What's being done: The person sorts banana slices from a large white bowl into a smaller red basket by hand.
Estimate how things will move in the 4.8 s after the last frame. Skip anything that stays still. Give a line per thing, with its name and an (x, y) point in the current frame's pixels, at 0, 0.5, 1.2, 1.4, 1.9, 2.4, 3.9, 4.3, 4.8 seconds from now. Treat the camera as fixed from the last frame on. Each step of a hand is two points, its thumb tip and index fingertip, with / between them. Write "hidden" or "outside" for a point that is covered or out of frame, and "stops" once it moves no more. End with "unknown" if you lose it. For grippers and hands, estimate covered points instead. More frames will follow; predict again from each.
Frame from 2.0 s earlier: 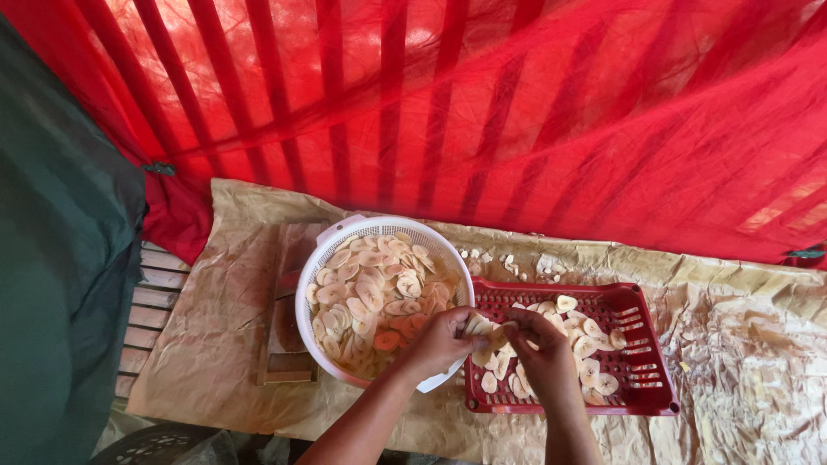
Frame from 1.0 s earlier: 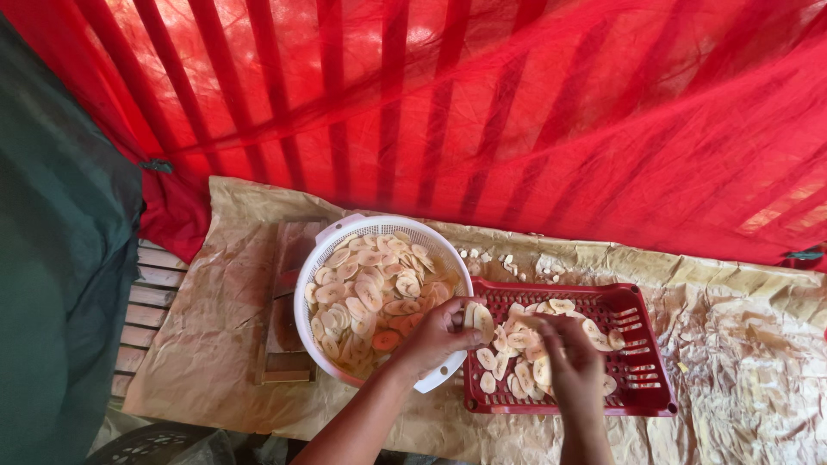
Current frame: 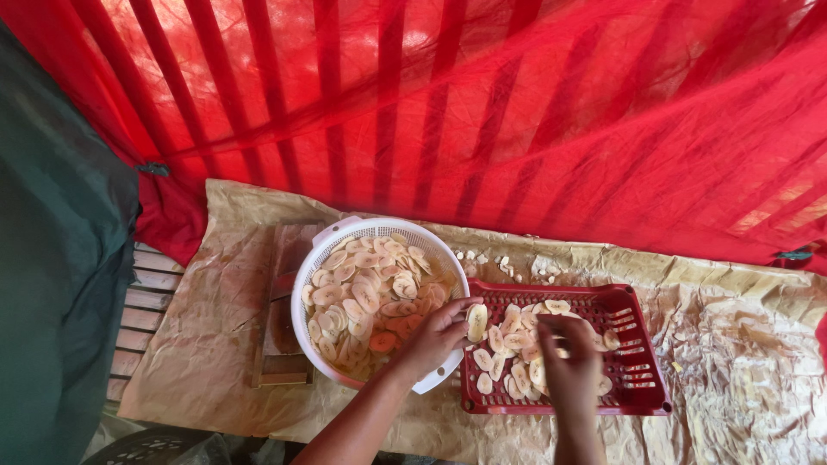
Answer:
left hand: (466, 325)/(479, 300) (480, 337)/(492, 310) (471, 319)/(481, 314) (471, 318)/(480, 316) (471, 320)/(482, 320) (467, 315)/(475, 310) (484, 323)/(485, 319) (422, 275)/(432, 263) (425, 258)/(428, 258)
right hand: (541, 327)/(543, 324) (483, 324)/(501, 305) (530, 330)/(530, 313) (551, 328)/(549, 315) (491, 336)/(490, 321) (525, 334)/(526, 330) (523, 330)/(524, 315) (574, 320)/(568, 321) (549, 327)/(546, 326)

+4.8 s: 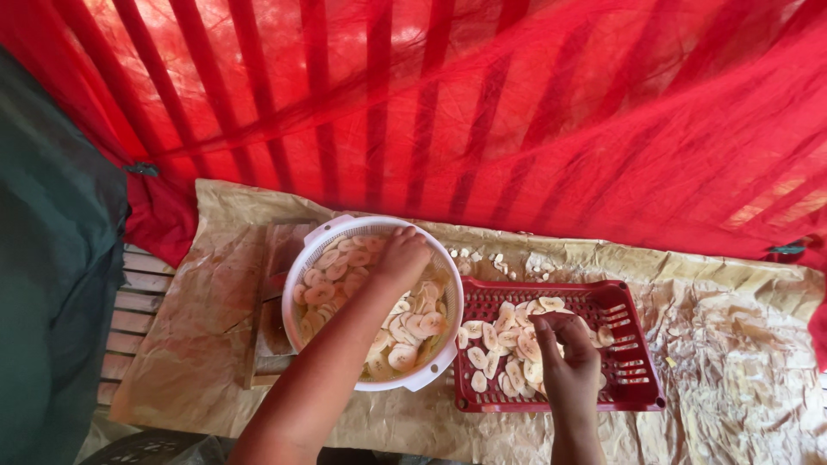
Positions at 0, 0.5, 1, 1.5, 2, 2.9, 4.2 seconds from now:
stack of round banana slices: hidden (402, 261) (450, 313) (457, 321) (465, 312) (456, 315) (467, 331)
left hand: (417, 258)/(420, 257) (399, 261)/(404, 252) (446, 332)/(459, 305) (445, 328)/(459, 302) (457, 334)/(464, 303) (448, 326)/(456, 307) (460, 335)/(464, 326)
right hand: (539, 324)/(536, 323) (467, 316)/(463, 305) (447, 320)/(452, 303) (532, 329)/(529, 311) (461, 321)/(473, 314) (518, 321)/(520, 315) (479, 331)/(473, 326)

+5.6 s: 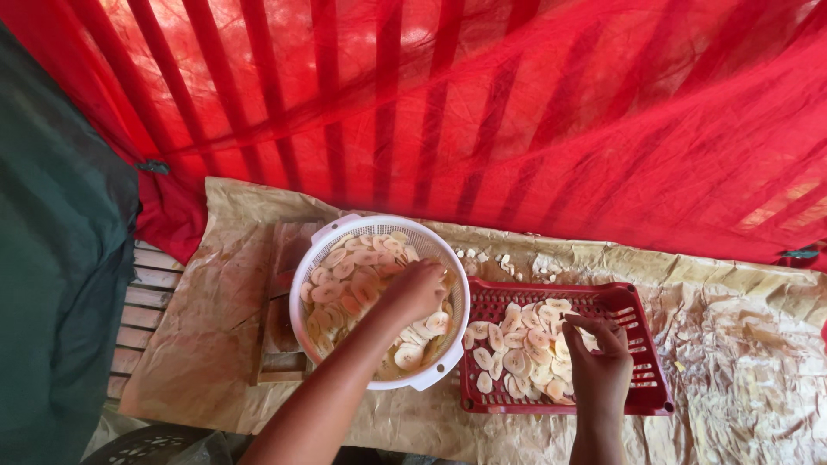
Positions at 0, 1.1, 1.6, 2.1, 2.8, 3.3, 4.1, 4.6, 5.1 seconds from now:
clump of banana slices: hidden (411, 262) (405, 252) (453, 280) (464, 296) (470, 304) (493, 329) stops
left hand: (441, 288)/(449, 275) (417, 273)/(420, 259) (405, 254)/(412, 238) (454, 293)/(459, 275) (471, 311)/(477, 293) (470, 311)/(475, 286) (488, 339)/(500, 317) (493, 350)/(506, 336) (492, 343)/(507, 329)
right hand: (567, 324)/(572, 318) (430, 275)/(432, 258) (529, 297)/(530, 299) (467, 315)/(460, 304) (467, 306)/(469, 283) (499, 290)/(500, 287) (587, 303)/(597, 290) (502, 322)/(508, 307) (502, 323)/(499, 311)

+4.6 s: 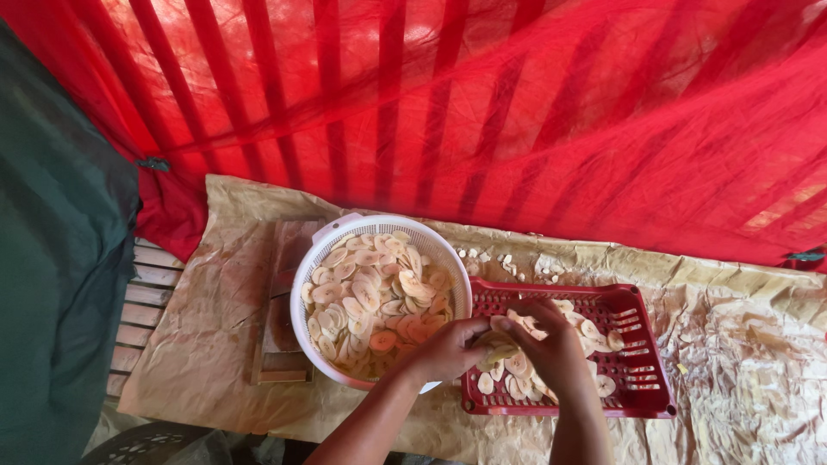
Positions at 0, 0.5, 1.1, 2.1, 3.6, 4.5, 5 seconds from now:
clump of banana slices: (500, 336) (497, 337) (487, 318) stops
left hand: (495, 351)/(508, 337) (494, 345)/(509, 331) (488, 329)/(493, 303) (486, 326)/(493, 303) (477, 314)/(479, 292) (481, 324)/(488, 304) (481, 321)/(490, 303)

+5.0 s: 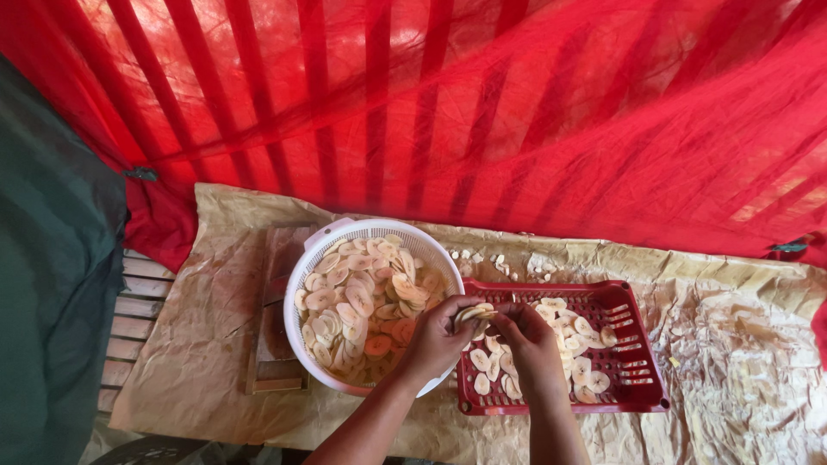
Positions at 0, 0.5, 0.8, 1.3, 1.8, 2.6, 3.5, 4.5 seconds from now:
clump of banana slices: (474, 315) (466, 308) (470, 312) (467, 311) (464, 308) (458, 313) (467, 320) (477, 329)
left hand: (474, 320)/(483, 303) (464, 307)/(465, 288) (477, 317)/(480, 299) (462, 305)/(463, 292) (465, 307)/(465, 291) (463, 307)/(459, 287) (470, 314)/(474, 302) (473, 319)/(486, 302)
right hand: (500, 316)/(494, 313) (535, 315)/(538, 316) (489, 305)/(493, 309) (498, 317)/(495, 306) (482, 314)/(487, 311) (482, 322)/(480, 309) (531, 315)/(528, 302) (498, 326)/(502, 314)

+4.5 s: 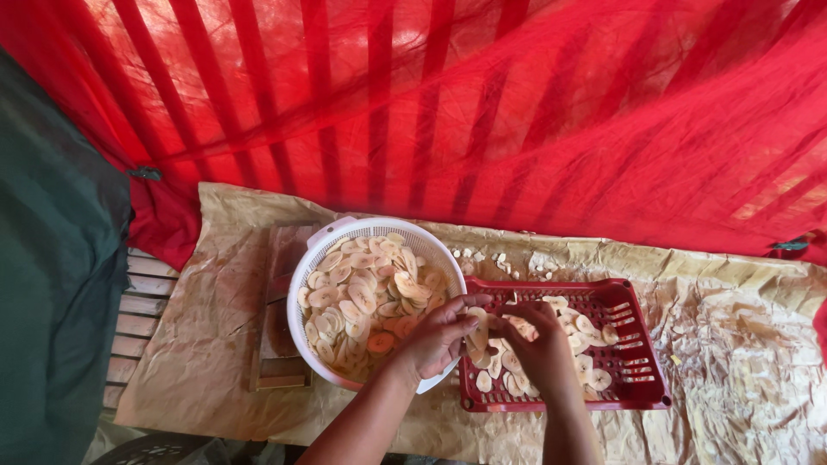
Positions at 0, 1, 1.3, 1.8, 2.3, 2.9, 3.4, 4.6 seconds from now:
clump of banana slices: (477, 329) (463, 305) (475, 318) (479, 320) (475, 320) (470, 334) (470, 333) (489, 320)
left hand: (473, 319)/(486, 302) (453, 309)/(466, 276) (473, 317)/(477, 284) (476, 320)/(481, 287) (471, 308)/(474, 286) (467, 313)/(478, 297) (468, 314)/(477, 299) (478, 333)/(484, 283)
right hand: (497, 327)/(501, 315) (529, 319)/(525, 321) (486, 321)/(492, 310) (493, 317)/(495, 306) (558, 320)/(560, 306) (485, 329)/(482, 312) (486, 328)/(488, 318) (502, 314)/(502, 306)

